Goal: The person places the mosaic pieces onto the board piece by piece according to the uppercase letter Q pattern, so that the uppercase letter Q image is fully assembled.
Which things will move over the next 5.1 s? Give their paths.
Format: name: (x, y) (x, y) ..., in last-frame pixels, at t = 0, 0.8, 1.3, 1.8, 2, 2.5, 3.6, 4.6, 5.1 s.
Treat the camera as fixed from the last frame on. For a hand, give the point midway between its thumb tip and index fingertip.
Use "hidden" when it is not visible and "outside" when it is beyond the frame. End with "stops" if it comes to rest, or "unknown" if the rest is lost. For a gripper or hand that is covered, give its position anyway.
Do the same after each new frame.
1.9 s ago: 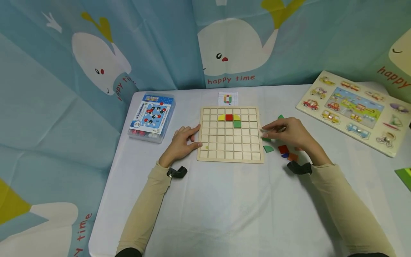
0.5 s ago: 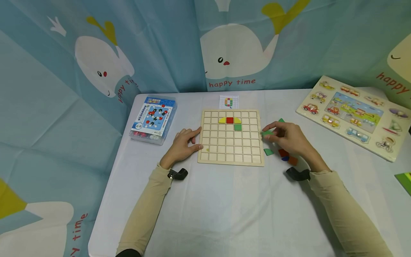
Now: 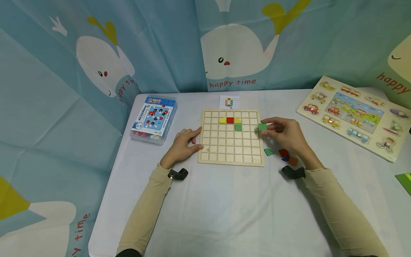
green square tile: (262, 127) (248, 128) (244, 131) (240, 133) stops
right hand: (270, 128) (257, 129) (252, 131) (248, 134) (247, 135) (248, 135) (249, 135) (288, 139) (305, 147)

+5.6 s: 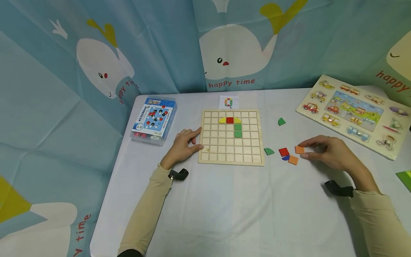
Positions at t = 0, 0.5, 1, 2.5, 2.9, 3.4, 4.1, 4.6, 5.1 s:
orange square tile: (299, 150) (300, 147) (290, 139) (237, 128) (232, 127) (227, 127) (223, 127) stops
right hand: (309, 151) (310, 147) (300, 139) (247, 128) (241, 127) (236, 126) (231, 127) stops

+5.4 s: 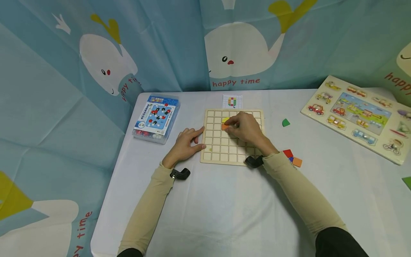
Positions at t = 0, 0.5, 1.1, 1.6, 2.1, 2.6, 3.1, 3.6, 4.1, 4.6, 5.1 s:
orange square tile: (297, 162) (297, 162) (297, 162) (297, 162) (297, 162) (298, 164) (299, 154) (283, 148) (264, 139) (248, 136) (237, 135)
right hand: (234, 127) (236, 127) (265, 134) (292, 147) (304, 161) (307, 166) (310, 155) (294, 149) (273, 141) (257, 136) (247, 136)

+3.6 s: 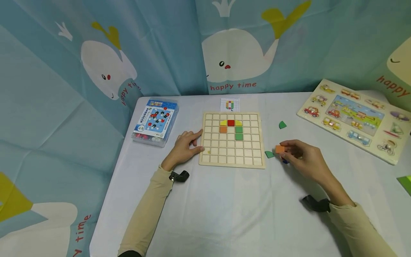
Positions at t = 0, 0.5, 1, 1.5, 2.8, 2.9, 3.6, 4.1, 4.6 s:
orange square tile: (280, 149) (261, 141) (245, 137) (235, 137) (224, 137) stops
right hand: (290, 150) (270, 142) (254, 138) (244, 137) (232, 137) (232, 137) (230, 136) (231, 136) (239, 138)

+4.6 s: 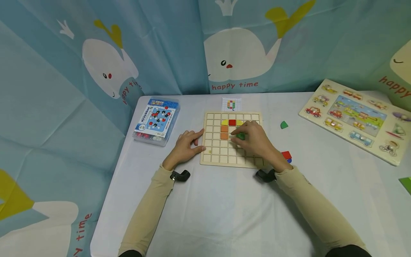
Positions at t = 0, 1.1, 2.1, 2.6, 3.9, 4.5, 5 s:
green quarter-circle tile: (272, 154) (272, 154) (272, 151) (272, 145) (259, 139) (241, 139) (235, 138)
right hand: (240, 138) (280, 151) (277, 153) (279, 145) (266, 139) (250, 141) (242, 141)

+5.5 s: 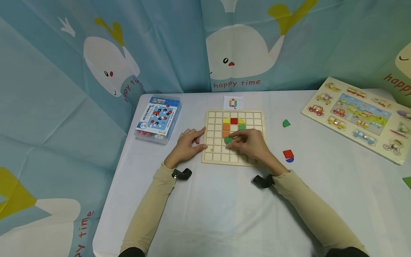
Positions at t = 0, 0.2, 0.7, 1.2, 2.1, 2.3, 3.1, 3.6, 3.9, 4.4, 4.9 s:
red square tile: (288, 153) (288, 153) (288, 153) (288, 153) (288, 153) (288, 153) (288, 153) (287, 155) (287, 152) (288, 148) (281, 144)
right hand: (237, 142) (235, 143) (234, 144) (234, 144) (236, 143) (239, 142) (292, 152) (295, 157) (295, 155) (296, 147) (289, 144)

